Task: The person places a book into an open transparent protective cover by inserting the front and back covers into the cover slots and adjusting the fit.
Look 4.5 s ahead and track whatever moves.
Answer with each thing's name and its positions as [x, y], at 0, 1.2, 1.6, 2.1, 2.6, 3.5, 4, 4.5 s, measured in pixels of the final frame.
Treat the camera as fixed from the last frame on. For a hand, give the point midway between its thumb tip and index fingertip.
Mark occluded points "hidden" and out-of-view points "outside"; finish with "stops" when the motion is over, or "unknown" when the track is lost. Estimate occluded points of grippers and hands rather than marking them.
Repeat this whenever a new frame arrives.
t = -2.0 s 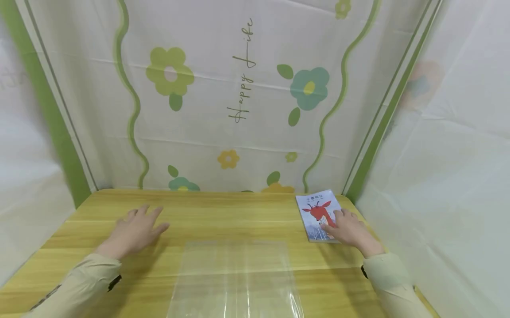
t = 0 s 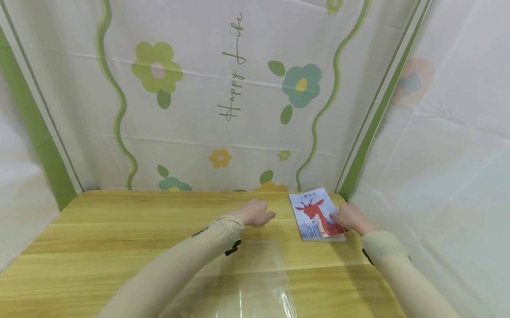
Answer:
left hand: [270, 219] [296, 213] [295, 215] [297, 217] [298, 217] [300, 223] stops

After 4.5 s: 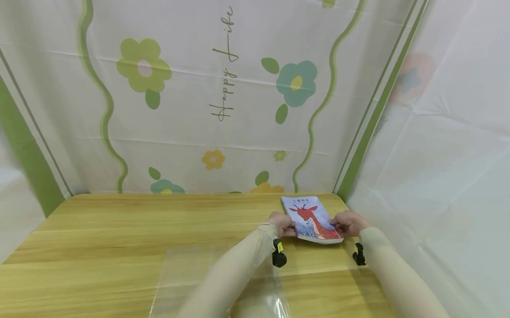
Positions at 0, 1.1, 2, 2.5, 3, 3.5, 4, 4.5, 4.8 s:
paperback book with red deer cover: [311, 219] [303, 214] [288, 216] [278, 228] [264, 238] [252, 252] [251, 269] [251, 281] [250, 285]
left hand: [295, 225] [285, 222] [264, 226] [252, 238] [236, 250] [223, 269] [219, 293] [219, 308] [217, 317]
right hand: [334, 226] [323, 223] [309, 227] [303, 238] [290, 249] [279, 261] [280, 275] [274, 285] [271, 288]

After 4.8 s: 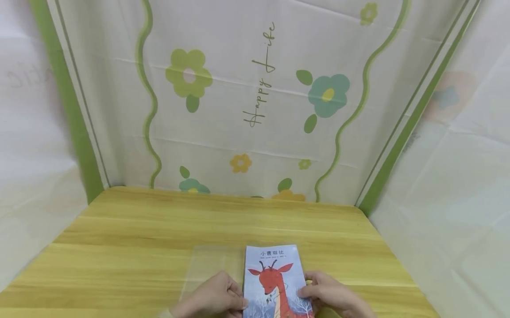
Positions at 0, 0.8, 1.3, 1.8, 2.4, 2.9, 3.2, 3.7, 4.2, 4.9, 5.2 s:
right hand: [296, 292] [295, 289] [297, 294] [297, 296] [299, 295] [300, 300] [301, 300] [300, 302] [300, 303] [301, 301] [298, 298]

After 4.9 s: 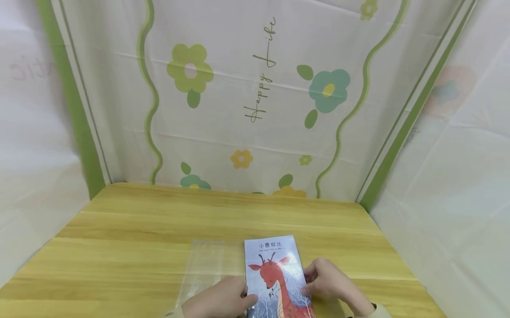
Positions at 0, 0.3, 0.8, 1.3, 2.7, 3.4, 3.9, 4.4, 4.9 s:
left hand: [250, 309] [253, 310] [239, 305] [219, 295] [214, 293] unknown
right hand: [302, 292] [299, 290] [300, 275] [297, 268] [267, 264] [254, 272] [246, 269] stops

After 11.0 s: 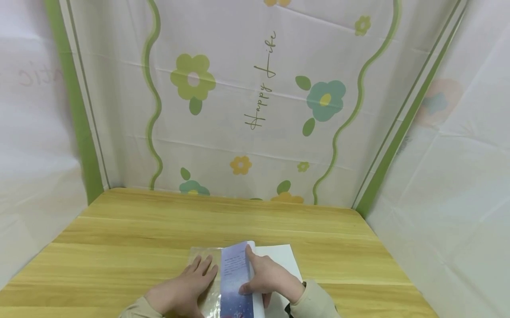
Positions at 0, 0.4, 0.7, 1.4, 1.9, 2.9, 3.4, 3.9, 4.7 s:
right hand: [242, 272] [243, 268] [242, 271] [237, 271] [237, 268] [238, 283] stops

